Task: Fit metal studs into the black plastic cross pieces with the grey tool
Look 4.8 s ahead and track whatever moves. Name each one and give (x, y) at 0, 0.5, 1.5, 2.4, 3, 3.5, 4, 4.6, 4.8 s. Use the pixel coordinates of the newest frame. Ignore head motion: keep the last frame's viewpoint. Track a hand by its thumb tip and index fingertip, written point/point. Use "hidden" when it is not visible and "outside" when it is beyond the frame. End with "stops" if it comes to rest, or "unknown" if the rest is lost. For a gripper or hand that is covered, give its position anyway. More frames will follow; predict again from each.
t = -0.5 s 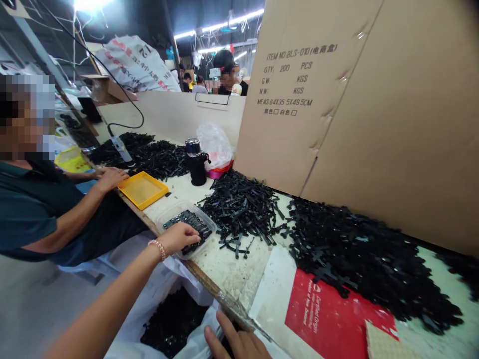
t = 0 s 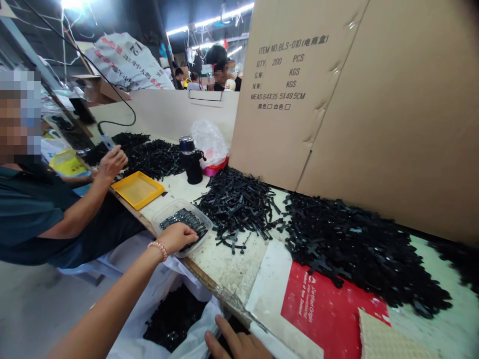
black plastic cross piece assembly: hidden hidden hidden (368, 352) outside (352, 345) (335, 328) outside outside

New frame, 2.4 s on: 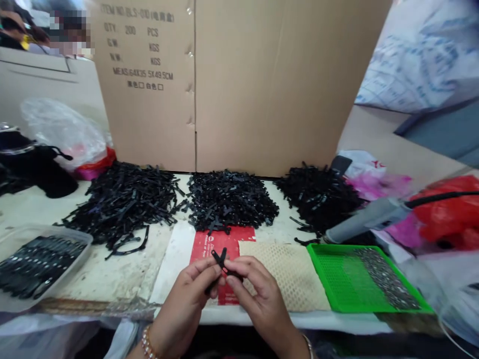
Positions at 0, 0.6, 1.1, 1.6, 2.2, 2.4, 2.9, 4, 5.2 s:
black plastic cross piece assembly: (219, 267) (226, 273) (217, 269) (210, 265) (240, 286) (244, 291) (255, 301) (253, 285) (249, 279)
left hand: (224, 267)/(225, 269) (234, 273)/(233, 275) unknown
right hand: (232, 278)/(224, 265) (245, 297)/(235, 278) (225, 235)/(226, 235) (226, 261)/(223, 260) (244, 279)/(239, 255) (255, 275)/(248, 252) (256, 283)/(246, 258) (257, 268)/(250, 250) (255, 269)/(252, 250)

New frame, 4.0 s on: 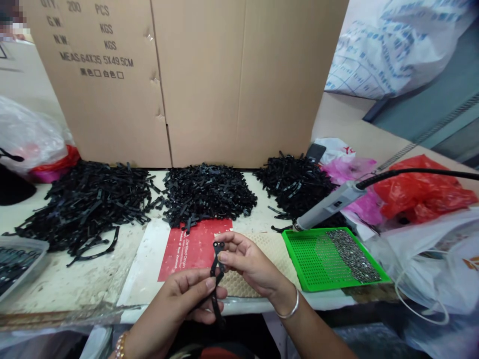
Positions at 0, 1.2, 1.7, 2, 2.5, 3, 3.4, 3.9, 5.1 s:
grey electric screwdriver: (329, 206) (329, 206) (329, 206) (329, 206) (329, 206) (329, 206) (329, 206) (364, 205) (385, 222)
black plastic cross piece assembly: (216, 276) (214, 271) (214, 273) (215, 275) (214, 271) (211, 265) (247, 266) (278, 255) (282, 257)
left hand: (219, 278)/(226, 278) (218, 270)/(221, 278) (218, 270)/(220, 280) (218, 273)/(221, 282) (217, 270)/(218, 273) (220, 271)/(214, 265) (246, 267)/(245, 261) (280, 253)/(279, 251) (288, 258)/(284, 254)
right hand: (220, 259)/(217, 242) (219, 260)/(219, 241) (217, 259)/(218, 243) (218, 260)/(217, 245) (219, 257)/(220, 245) (222, 275)/(220, 262) (249, 285)/(251, 265) (322, 209)/(335, 192) (338, 222)/(334, 218)

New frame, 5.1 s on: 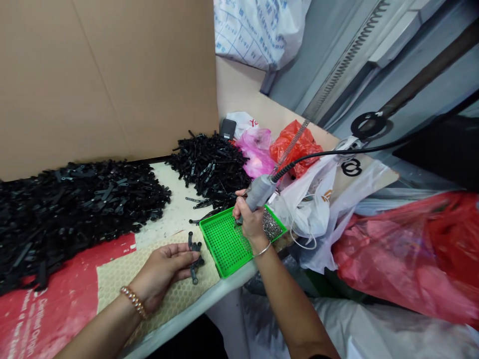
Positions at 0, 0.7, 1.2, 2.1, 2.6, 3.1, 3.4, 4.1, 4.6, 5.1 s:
grey electric screwdriver: (258, 194) (264, 198) (209, 222) (209, 223) (198, 225) (240, 218) (263, 202) (255, 198) stops
right hand: (239, 198)/(238, 194) (250, 194)/(247, 187) (213, 209)/(211, 203) (210, 214)/(209, 207) (201, 219)/(202, 216) (225, 209)/(226, 196) (246, 195)/(247, 190) (238, 198)/(239, 194) stops

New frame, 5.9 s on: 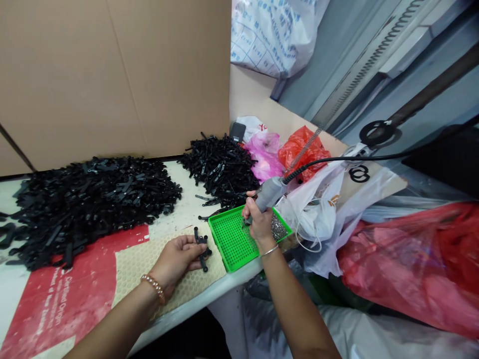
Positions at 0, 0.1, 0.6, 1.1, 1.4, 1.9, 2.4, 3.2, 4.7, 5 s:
grey electric screwdriver: (267, 195) (267, 195) (266, 197) (270, 210) (253, 212) (250, 213) (246, 214) (285, 203) hidden hidden
right hand: (248, 199)/(248, 195) (248, 199)/(248, 195) (246, 200)/(247, 199) (242, 214)/(238, 204) (223, 220)/(221, 213) (221, 222)/(220, 214) (216, 224)/(216, 216) (250, 208)/(251, 197) unknown

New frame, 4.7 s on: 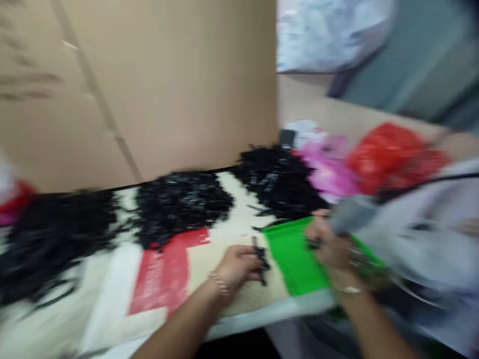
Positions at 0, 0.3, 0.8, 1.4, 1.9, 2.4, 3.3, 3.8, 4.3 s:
grey electric screwdriver: hidden hidden hidden (321, 212) (308, 216) (304, 216) hidden hidden (322, 208)

